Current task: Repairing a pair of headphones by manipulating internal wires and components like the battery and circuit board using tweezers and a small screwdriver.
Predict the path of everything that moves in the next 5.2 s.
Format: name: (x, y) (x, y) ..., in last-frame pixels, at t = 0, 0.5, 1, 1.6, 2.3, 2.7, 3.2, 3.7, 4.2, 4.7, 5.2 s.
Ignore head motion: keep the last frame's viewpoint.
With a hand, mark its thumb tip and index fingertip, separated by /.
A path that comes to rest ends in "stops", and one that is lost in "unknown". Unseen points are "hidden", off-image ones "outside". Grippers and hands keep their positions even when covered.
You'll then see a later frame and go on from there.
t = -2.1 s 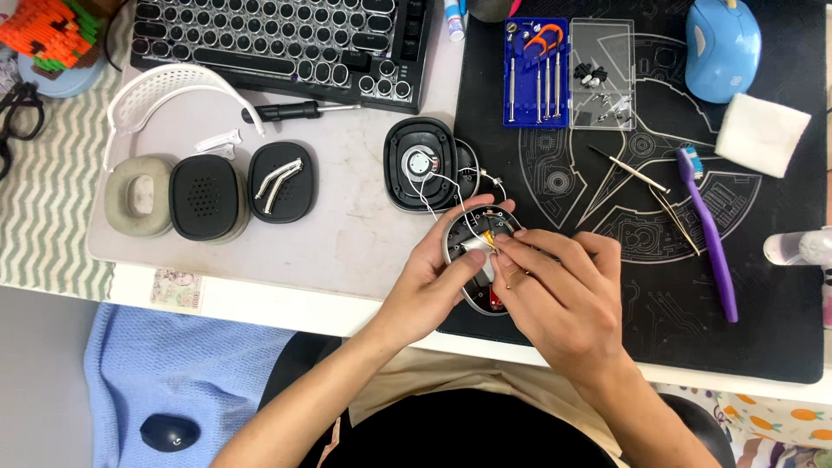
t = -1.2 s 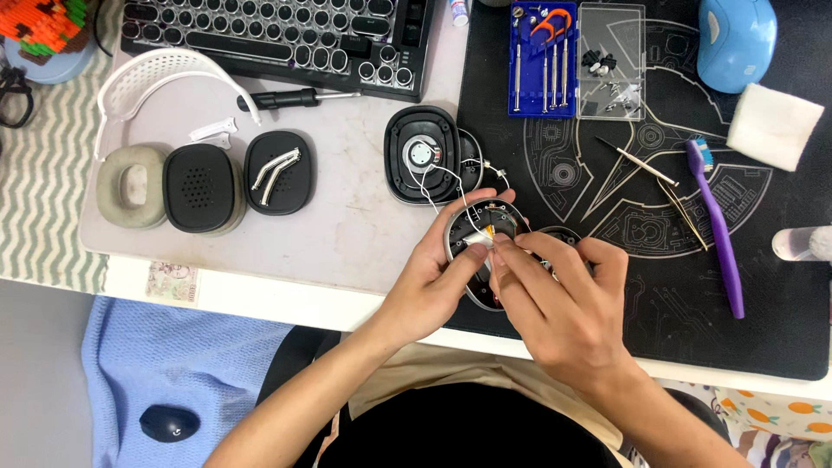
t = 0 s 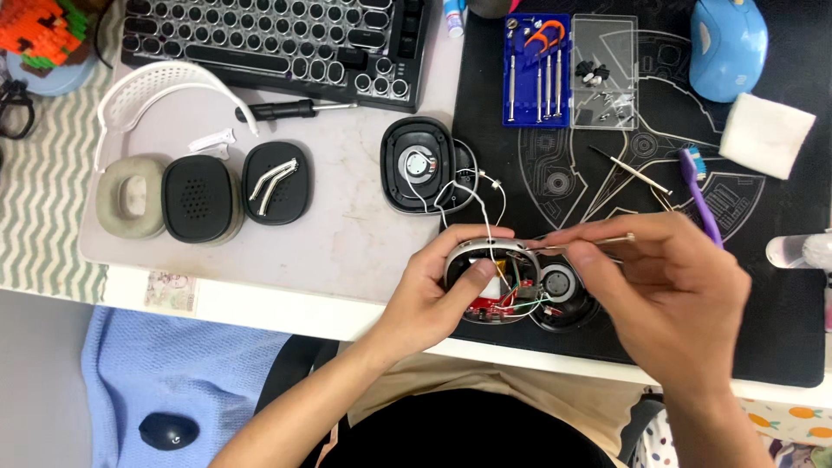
open earcup shell with battery and red circuit board: (491, 281) (496, 285) (496, 293) (497, 299) (490, 281) (490, 290) (493, 290) (491, 282) stops
small silver precision screwdriver: (582, 243) (575, 234) (566, 242) (564, 240) (530, 273) (508, 277) (518, 274) (551, 267) (575, 267) (569, 265) (563, 262)
left hand: (491, 261)/(507, 234) (495, 264)/(514, 238) (507, 276)/(520, 252) (508, 283)/(522, 263) (494, 257)/(509, 225) (491, 266)/(504, 230) (497, 267)/(511, 239) (489, 255)/(501, 228) (491, 255)/(502, 227) (493, 260)/(505, 232) (488, 255)/(500, 228)
right hand: (570, 246)/(581, 239) (562, 236)/(573, 235) (557, 248)/(548, 239) (558, 242)/(548, 241) (500, 271)/(525, 251) (511, 261)/(507, 255) (529, 267)/(516, 256) (543, 261)/(535, 242) (557, 258)/(540, 257) (499, 275)/(523, 230) (557, 261)/(545, 254)

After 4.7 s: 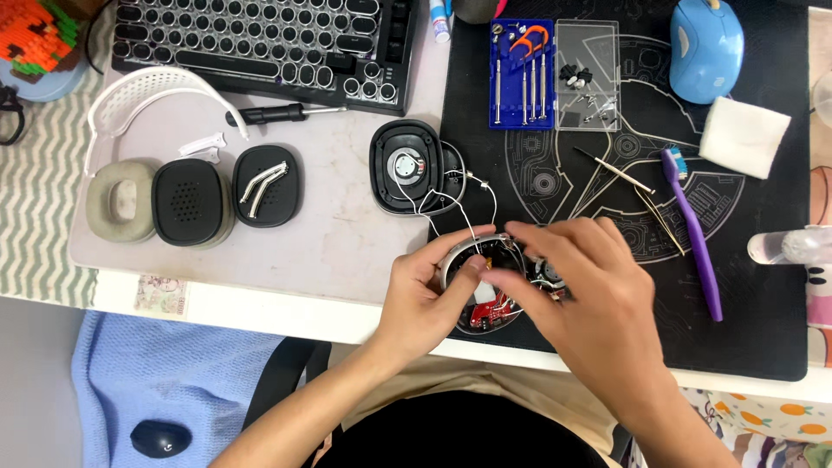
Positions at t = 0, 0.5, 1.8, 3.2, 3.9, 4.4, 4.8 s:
small silver precision screwdriver: (555, 262) (548, 260) (513, 251) (519, 254) (511, 258) (504, 265) (505, 261)
left hand: (482, 259)/(493, 231) (476, 254)/(488, 228) (474, 251)/(483, 224) (482, 262)/(482, 225) stops
right hand: (486, 273)/(509, 228) (543, 259)/(532, 252) (509, 241)/(505, 238) (508, 245)/(506, 243) stops

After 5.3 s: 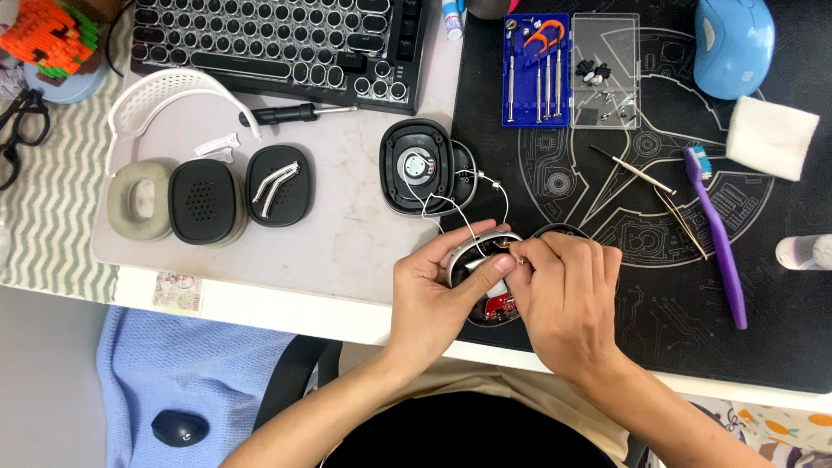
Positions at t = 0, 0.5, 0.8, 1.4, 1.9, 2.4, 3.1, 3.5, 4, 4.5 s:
small silver precision screwdriver: (521, 260) (519, 265) (524, 268) (549, 270) (555, 271) (562, 255) (566, 240) (562, 230) (571, 242) (550, 245)
black speaker plate with round driver: (558, 265) (558, 265) (558, 265) (558, 265) (558, 265) (543, 309) stops
left hand: (508, 265)/(493, 223) (503, 253)/(492, 223) (498, 252)/(488, 226) (474, 240)/(475, 226) (479, 243)/(482, 230) (463, 227)/(487, 221) (481, 249)/(497, 229) (486, 251)/(502, 234) (492, 256)/(503, 230) (493, 255)/(505, 233)
right hand: (514, 251)/(520, 245) (521, 250)/(522, 247) (519, 253)/(511, 250) (508, 272)/(507, 256) (516, 270)/(511, 261) (523, 254)/(516, 250) (531, 235)/(526, 225) (518, 234)/(522, 225) (534, 238)/(535, 229) (525, 226)/(529, 228)

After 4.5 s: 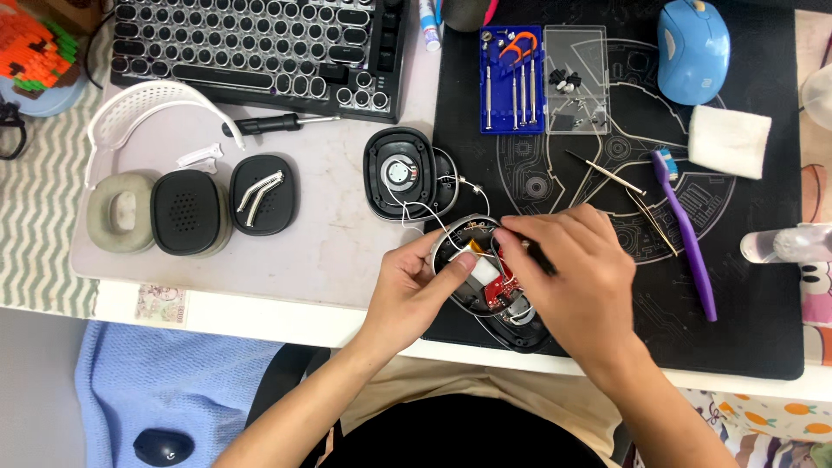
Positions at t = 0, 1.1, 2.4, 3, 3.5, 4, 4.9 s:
open earcup shell with battery and red circuit board: (478, 266) (474, 250) (491, 237) (491, 238) (487, 244) (491, 243) (446, 267)
small silver precision screwdriver: (526, 244) hidden (574, 238) (575, 236) (592, 297) (591, 288) hidden
left hand: (473, 256)/(485, 234) (464, 254)/(468, 221) unknown
right hand: (503, 226)/(507, 228) (529, 294)/(531, 255) (533, 237)/(522, 224) (539, 238)/(524, 223) (552, 316)/(553, 283) (553, 287)/(555, 284) (499, 382)/(487, 342)

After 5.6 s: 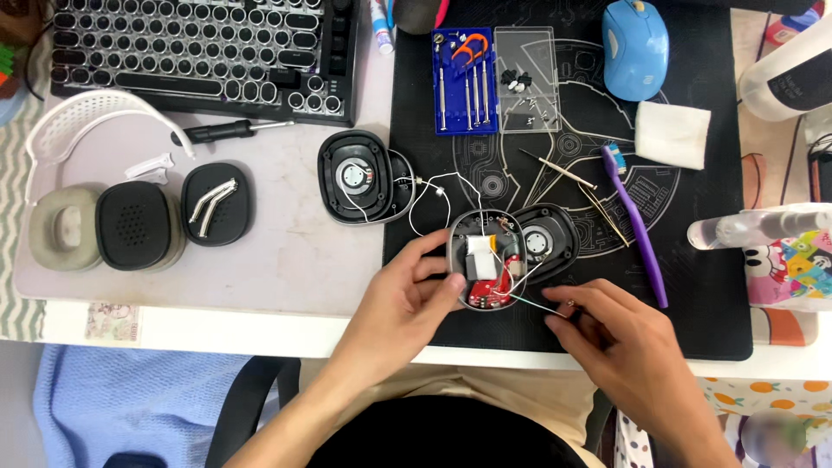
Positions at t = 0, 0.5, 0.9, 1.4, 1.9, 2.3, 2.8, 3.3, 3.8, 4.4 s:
open earcup shell with battery and red circuit board: (487, 260) (458, 252) (456, 251) (454, 251) stops
small silver precision screwdriver: (569, 304) (566, 310) (523, 259) (468, 196) (489, 202) (478, 237) hidden hidden hidden hidden
left hand: (456, 282)/(454, 237) (426, 283)/(417, 236) (420, 273)/(419, 245) (452, 249)/(432, 194) (446, 248)/(425, 196) (441, 251)/(434, 218) (406, 260)/(395, 235) (417, 261)/(411, 241) (420, 259)/(409, 229) (414, 251)/(407, 219)
right hand: (550, 322)/(540, 301) (548, 300)/(540, 300) (485, 240)/(475, 235) (445, 226)/(441, 206) (470, 219)/(463, 206) (450, 250)/(452, 235) (454, 225)/(450, 218) (450, 218)/(441, 212) (438, 218)/(438, 211) (434, 216)/(437, 209)

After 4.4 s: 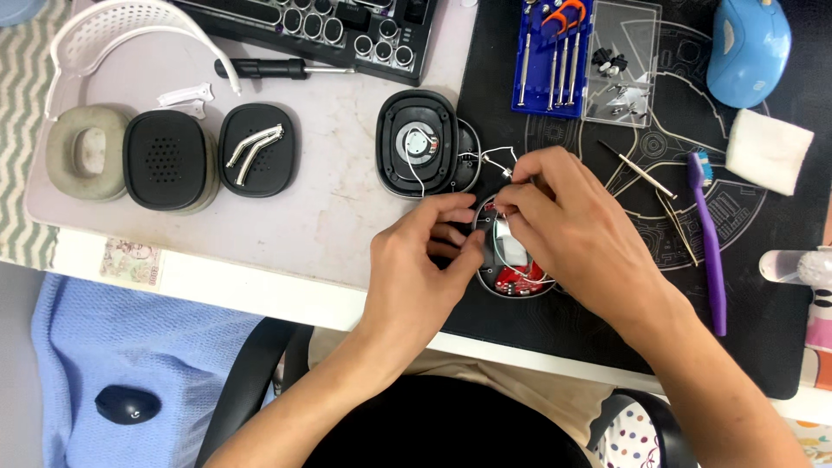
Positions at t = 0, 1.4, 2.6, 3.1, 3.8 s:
small silver precision screwdriver: hidden hidden (571, 203) (564, 211) (558, 232)
left hand: (476, 239)/(474, 202) (499, 222)/(511, 205) (490, 221)/(506, 212) (495, 227)/(511, 217) (495, 229)/(511, 211)
right hand: (505, 204)/(510, 196) (527, 216)/(518, 207) (526, 217)/(531, 199) (520, 211)/(532, 208) (518, 204)/(537, 224)

